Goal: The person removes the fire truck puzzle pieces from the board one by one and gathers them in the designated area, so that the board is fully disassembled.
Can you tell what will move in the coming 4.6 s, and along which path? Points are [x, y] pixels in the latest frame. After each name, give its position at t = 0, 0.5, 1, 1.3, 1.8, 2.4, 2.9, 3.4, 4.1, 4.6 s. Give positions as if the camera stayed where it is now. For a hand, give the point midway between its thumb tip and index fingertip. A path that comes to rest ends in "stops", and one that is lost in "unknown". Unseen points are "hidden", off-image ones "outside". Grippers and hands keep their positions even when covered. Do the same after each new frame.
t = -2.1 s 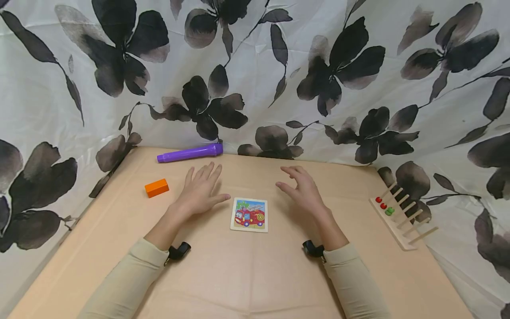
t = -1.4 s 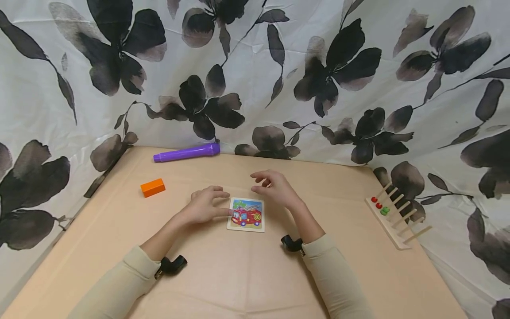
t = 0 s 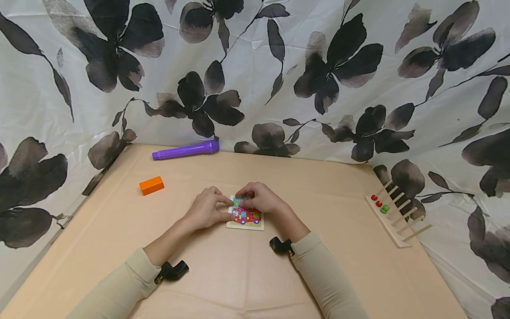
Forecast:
green and blue corner puzzle piece: [237, 202] [237, 202] [237, 202] [237, 202] [237, 201] [237, 201] [237, 200] [244, 195] [263, 187] [271, 189]
right hand: [235, 201] [234, 204] [234, 203] [233, 204] [233, 204] [234, 202] [235, 199] [243, 193] [262, 184] [270, 186]

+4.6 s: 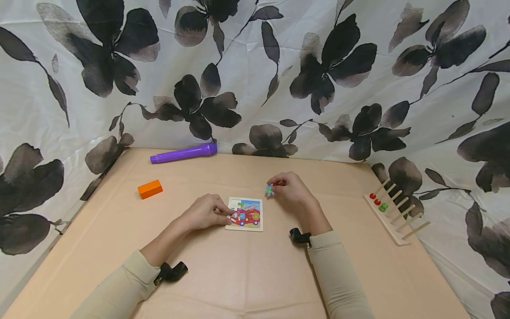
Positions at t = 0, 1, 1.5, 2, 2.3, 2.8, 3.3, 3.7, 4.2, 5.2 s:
right hand: [268, 186] [271, 188] [271, 189] [271, 189] [271, 189] [270, 187] [263, 185] [256, 185] [248, 191] [240, 204]

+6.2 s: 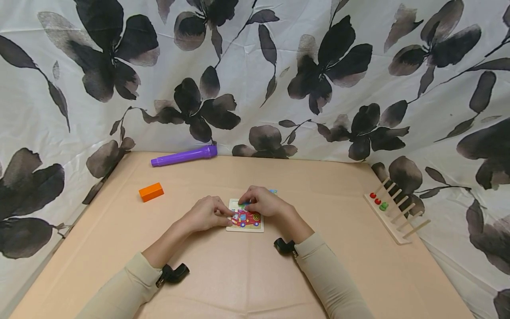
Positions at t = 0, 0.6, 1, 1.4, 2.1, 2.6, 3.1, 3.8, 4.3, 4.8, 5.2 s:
blue and green edge puzzle piece: [245, 205] [245, 205] [245, 204] [245, 204] [245, 204] [244, 203] [247, 201] [260, 191] [269, 188] [278, 188] [283, 190]
right hand: [240, 207] [240, 207] [240, 207] [240, 207] [240, 205] [241, 203] [244, 199] [259, 189] [268, 186] [278, 184] [283, 186]

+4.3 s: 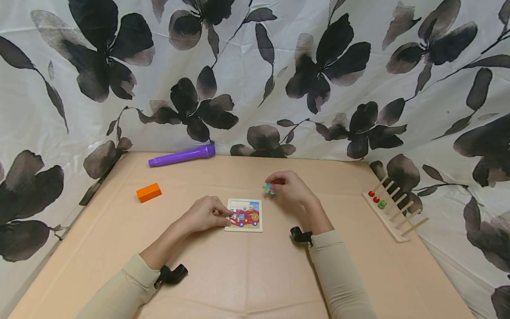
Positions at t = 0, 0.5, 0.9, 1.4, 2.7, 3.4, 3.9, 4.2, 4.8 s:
blue and green edge puzzle piece: [268, 188] [277, 188] [282, 189] [285, 192] stops
right hand: [267, 185] [277, 184] [282, 185] [284, 189] [284, 191] [284, 191] [283, 185] [278, 181] [267, 183]

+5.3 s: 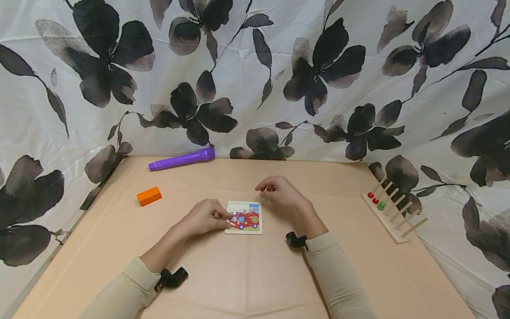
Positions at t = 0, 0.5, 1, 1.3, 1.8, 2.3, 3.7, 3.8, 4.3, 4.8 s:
light blue corner puzzle piece: [254, 207] [254, 207] [253, 209] [253, 209] [253, 209] [254, 209] [254, 206] [254, 206] [255, 203] [262, 197]
right hand: [256, 193] [251, 201] [249, 210] [248, 212] [248, 213] [248, 214] [250, 208] [250, 208] [252, 205] [260, 198]

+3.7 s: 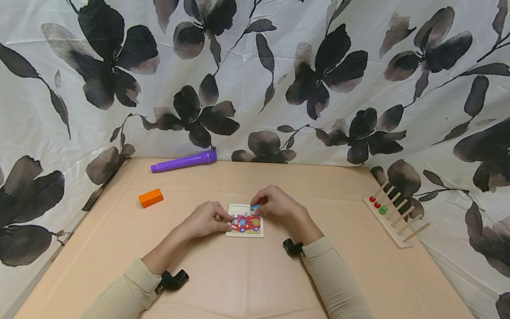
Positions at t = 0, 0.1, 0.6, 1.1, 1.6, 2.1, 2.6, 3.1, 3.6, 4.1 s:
light blue corner puzzle piece: [255, 209] [255, 209] [257, 206] [264, 200] [274, 196] [288, 193] [296, 193] [301, 196] [304, 198] [305, 200]
right hand: [251, 211] [251, 211] [253, 207] [262, 200] [274, 195] [287, 192] [296, 192] [301, 195] [304, 198] [305, 199]

